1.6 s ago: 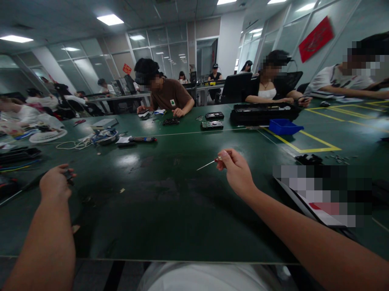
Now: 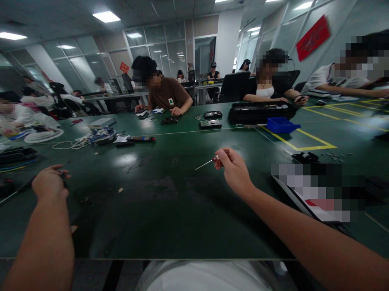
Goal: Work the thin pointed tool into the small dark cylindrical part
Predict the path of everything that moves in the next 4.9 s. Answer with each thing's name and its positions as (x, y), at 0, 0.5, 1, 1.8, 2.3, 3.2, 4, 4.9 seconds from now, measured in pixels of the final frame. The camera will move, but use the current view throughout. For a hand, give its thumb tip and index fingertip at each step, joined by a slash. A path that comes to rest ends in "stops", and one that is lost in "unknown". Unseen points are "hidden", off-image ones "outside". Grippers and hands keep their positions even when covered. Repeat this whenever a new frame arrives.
dark cylindrical part with silver rim: (80, 170) (113, 156) (184, 163) (189, 168) stops
right hand: (219, 150)/(215, 156) (219, 150)/(216, 155) (224, 147)/(219, 152) (214, 152)/(211, 157) (212, 154)/(211, 160) (222, 148)/(219, 154) (212, 155)/(211, 160) (214, 154)/(212, 153)

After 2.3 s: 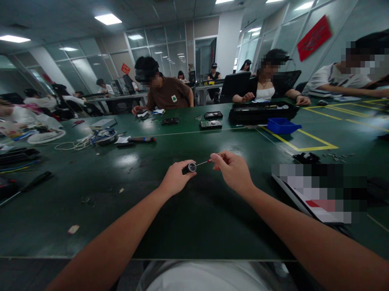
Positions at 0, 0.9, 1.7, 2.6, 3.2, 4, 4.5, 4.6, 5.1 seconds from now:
right hand: (212, 154)/(211, 161) (223, 148)/(220, 154) (212, 156)/(212, 161) (214, 155)/(213, 154) (218, 150)/(216, 155) (212, 156)/(210, 162) (216, 155)/(211, 155) (215, 156)/(212, 154) (220, 149)/(218, 156)

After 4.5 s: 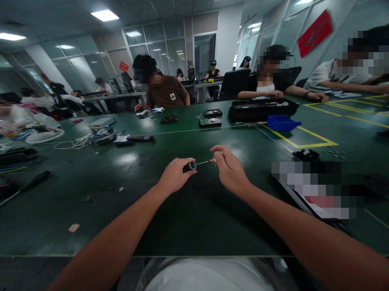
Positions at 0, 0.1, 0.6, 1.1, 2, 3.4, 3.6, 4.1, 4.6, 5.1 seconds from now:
dark cylindrical part with silver rim: (190, 167) (189, 166) (189, 166) (190, 166) (188, 166) (190, 169) (190, 169) (192, 170) (195, 176) (164, 165)
left hand: (194, 172)/(195, 161) (194, 171)/(195, 161) (192, 171)/(194, 161) (195, 172)/(195, 162) (194, 171)/(194, 162) (193, 174)/(195, 163) (193, 174)/(195, 165) (197, 173)/(198, 164) (200, 180)/(200, 176) (174, 153)/(176, 151)

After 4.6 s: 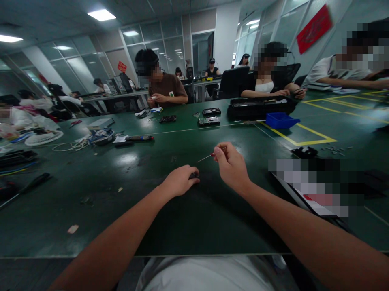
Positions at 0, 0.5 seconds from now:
dark cylindrical part with silver rim: (193, 175) (162, 165)
left hand: (198, 179)/(199, 176) (171, 152)/(173, 151)

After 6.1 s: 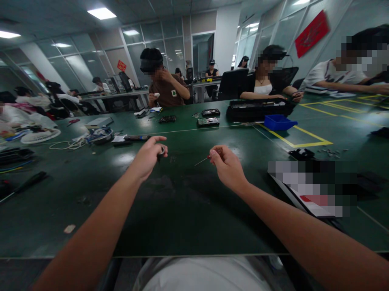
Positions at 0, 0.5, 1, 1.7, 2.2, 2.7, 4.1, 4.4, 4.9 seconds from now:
dark cylindrical part with silver rim: (162, 150) (184, 164) (185, 165) (188, 168) (188, 165) (188, 165) (188, 164) (197, 173) (189, 165)
left hand: (161, 151)/(165, 140) (185, 171)/(189, 162) (189, 170)/(192, 160) (192, 173)/(195, 163) (191, 169)/(193, 158) (190, 170)/(193, 159) (190, 169)/(192, 158) (203, 176)/(202, 167) (195, 166)/(193, 165)
right hand: (211, 151)/(210, 154) (209, 153)/(208, 155) (208, 155)/(207, 156) (209, 154)/(207, 158) (215, 147)/(212, 152) (214, 147)/(212, 152) (221, 145)/(217, 150) stops

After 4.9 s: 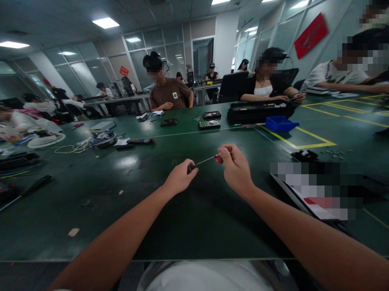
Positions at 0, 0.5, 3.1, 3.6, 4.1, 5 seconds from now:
thin red-handled screwdriver: (216, 156) (217, 156) (214, 158) (214, 158) (214, 159) (209, 161)
dark cylindrical part with silver rim: (191, 168) (154, 159) hidden hidden (99, 163) (188, 171)
left hand: (197, 169)/(195, 168) (154, 155)/(158, 153) unknown
right hand: (222, 149)/(218, 153) (223, 148)/(219, 152) (219, 149)/(215, 155) (218, 150)/(215, 155) (217, 150)/(215, 155) (212, 156)/(209, 157)

